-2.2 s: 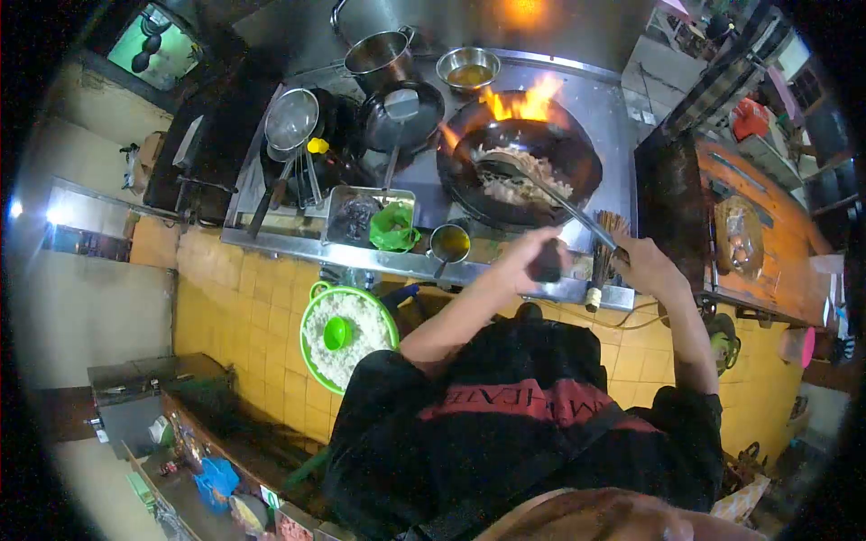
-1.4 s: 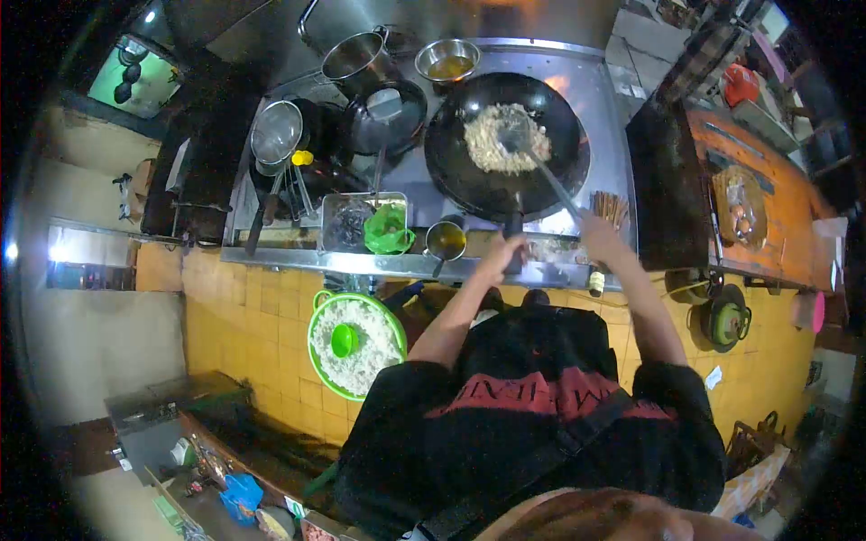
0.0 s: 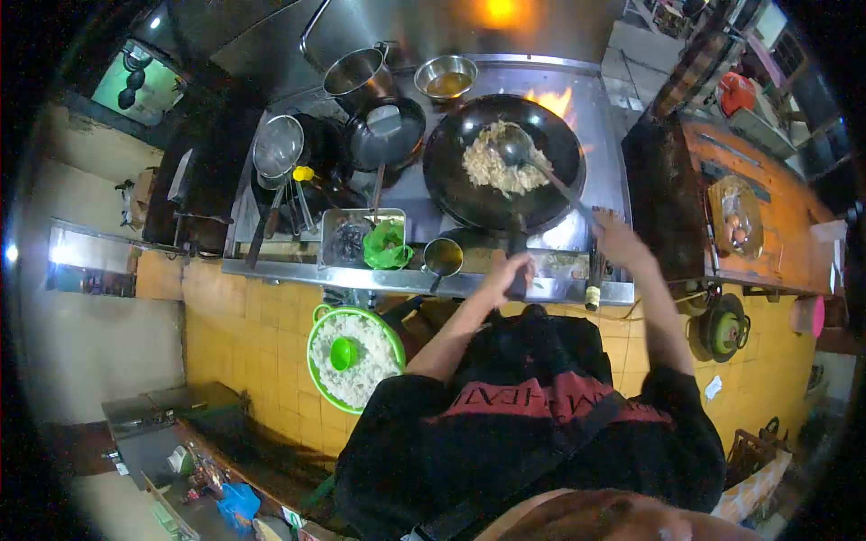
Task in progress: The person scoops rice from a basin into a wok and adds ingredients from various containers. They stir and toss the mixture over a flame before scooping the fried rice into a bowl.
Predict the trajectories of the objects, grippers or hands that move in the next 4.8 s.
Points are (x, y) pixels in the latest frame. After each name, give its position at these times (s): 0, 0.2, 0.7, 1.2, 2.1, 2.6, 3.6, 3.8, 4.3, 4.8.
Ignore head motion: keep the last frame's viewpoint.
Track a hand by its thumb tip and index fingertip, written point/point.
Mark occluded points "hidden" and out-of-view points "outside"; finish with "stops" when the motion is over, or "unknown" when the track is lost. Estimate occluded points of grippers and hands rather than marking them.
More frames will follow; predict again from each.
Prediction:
black wok: (502, 162) (502, 143) (513, 174) (509, 165) (503, 183) (501, 169) (497, 180) (500, 164) (504, 174) (502, 145)
long-handled metal ladle: (552, 179) (545, 173) (541, 194) (558, 200) (542, 190) (556, 209) (544, 190) (547, 206) (572, 176) (546, 152)
left hand: (529, 253)/(528, 261) (516, 231)/(514, 237) (537, 223)/(538, 236) (526, 243)/(530, 255) (546, 222)/(549, 234) (533, 239)/(534, 249) (542, 222)/(545, 233) (526, 234)/(529, 242) (539, 273)/(538, 285) (520, 234)/(515, 233)
right hand: (594, 230)/(592, 219) (587, 213)/(590, 211) (620, 239)/(610, 219) (624, 253)/(612, 226) (614, 230)/(604, 211) (624, 266)/(606, 233) (613, 228)/(601, 207) (629, 251)/(608, 225) (633, 232)/(622, 206) (572, 199)/(581, 197)

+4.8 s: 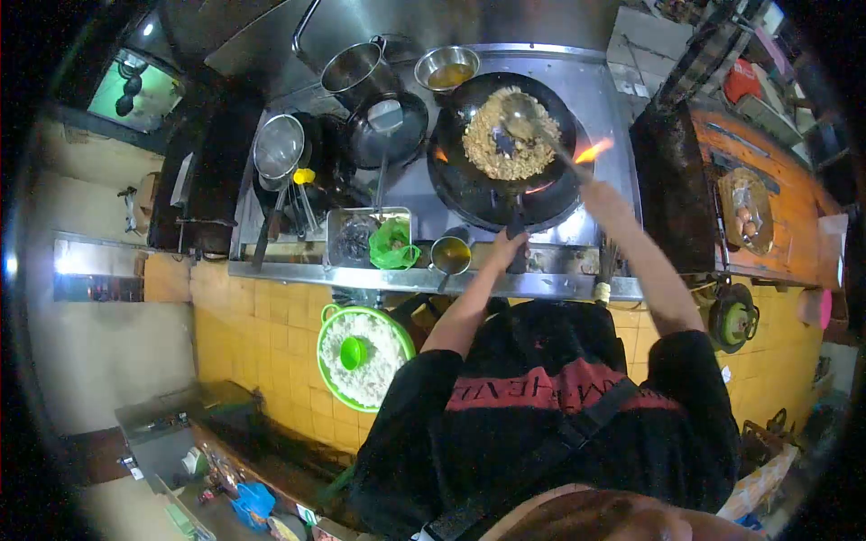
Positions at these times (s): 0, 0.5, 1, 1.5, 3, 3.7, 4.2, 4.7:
black wok: (507, 139) (509, 165) (515, 171) (507, 154) (508, 174) (512, 174) (506, 139) (504, 138)
long-handled metal ladle: (553, 146) (542, 180) (562, 203) (576, 158) (550, 188) (573, 183) (570, 160) (535, 172)
left hand: (528, 231)/(523, 230) (547, 222)/(551, 235) (554, 257)/(555, 272) (531, 238)/(528, 240) (549, 223)/(550, 233) (540, 255)/(540, 269) (523, 229)/(520, 231) (536, 226)/(536, 232)
right hand: (581, 194)/(590, 192) (595, 208)/(592, 202) (638, 250)/(617, 223) (627, 224)/(624, 198) (603, 223)/(595, 204) (635, 244)/(625, 214) (605, 200)/(608, 194) (577, 206)/(579, 193)

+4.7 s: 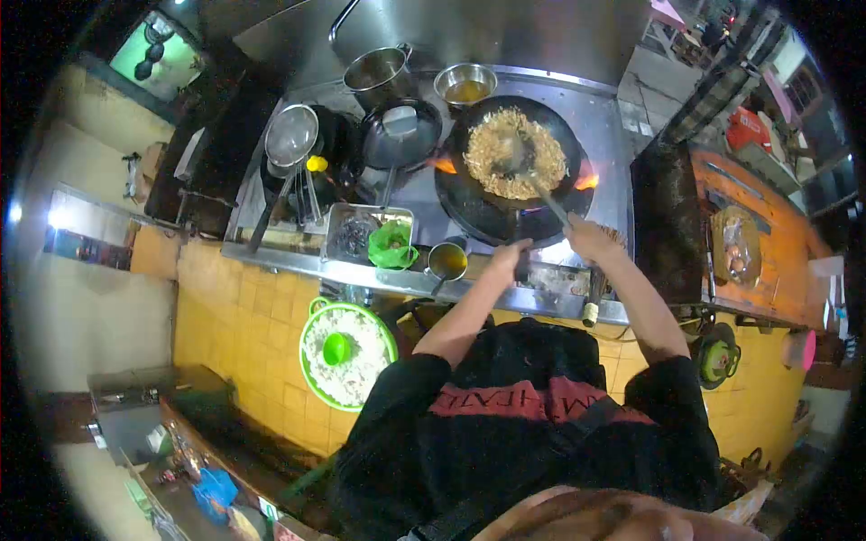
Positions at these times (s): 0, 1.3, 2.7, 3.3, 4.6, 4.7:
black wok: (514, 154) (516, 166) (523, 181) (520, 158) (521, 172) (517, 163)
long-handled metal ladle: (539, 189) (557, 189) (583, 201) (547, 220) (580, 203) (562, 189)
left hand: (534, 241)/(534, 247) (526, 244)/(523, 246) (547, 292)/(546, 300) (524, 245)/(524, 250) (526, 263)/(526, 271) (523, 248)/(520, 254)
right hand: (575, 226)/(578, 214) (591, 249)/(589, 224) (634, 278)/(633, 248) (572, 268)/(574, 244) (617, 277)/(622, 247) (592, 263)/(596, 237)

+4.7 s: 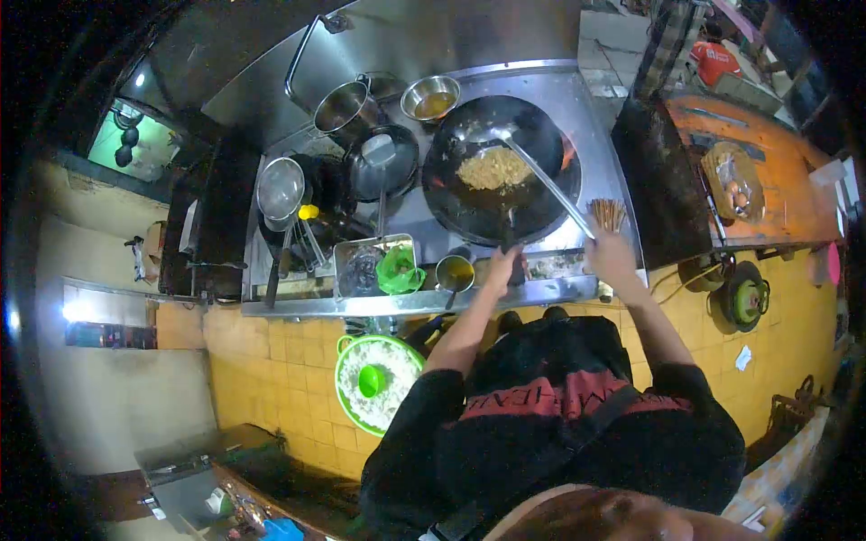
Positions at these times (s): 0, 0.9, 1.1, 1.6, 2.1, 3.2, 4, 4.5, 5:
black wok: (494, 162) (502, 186) (502, 173) (500, 183) (503, 180) (504, 181) (501, 177) (498, 158) (495, 156)
long-handled metal ladle: (541, 176) (553, 231) (537, 223) (540, 219) (544, 225) (539, 212) (559, 186) (544, 182) (529, 221)
left hand: (521, 243)/(520, 249) (531, 246)/(530, 258) (528, 262)/(527, 268) (540, 289)/(539, 298) (543, 272)/(541, 285) (555, 273)/(555, 286) (535, 275)/(536, 283) (514, 240)/(509, 242) (511, 297)/(510, 299)
right hand: (590, 241)/(587, 213) (585, 257)/(583, 240) (585, 274)/(585, 259) (586, 275)/(588, 257) (592, 271)/(594, 251) (589, 261)/(587, 243) (616, 249)/(617, 224) (575, 233)/(578, 215) (554, 246)/(545, 256)

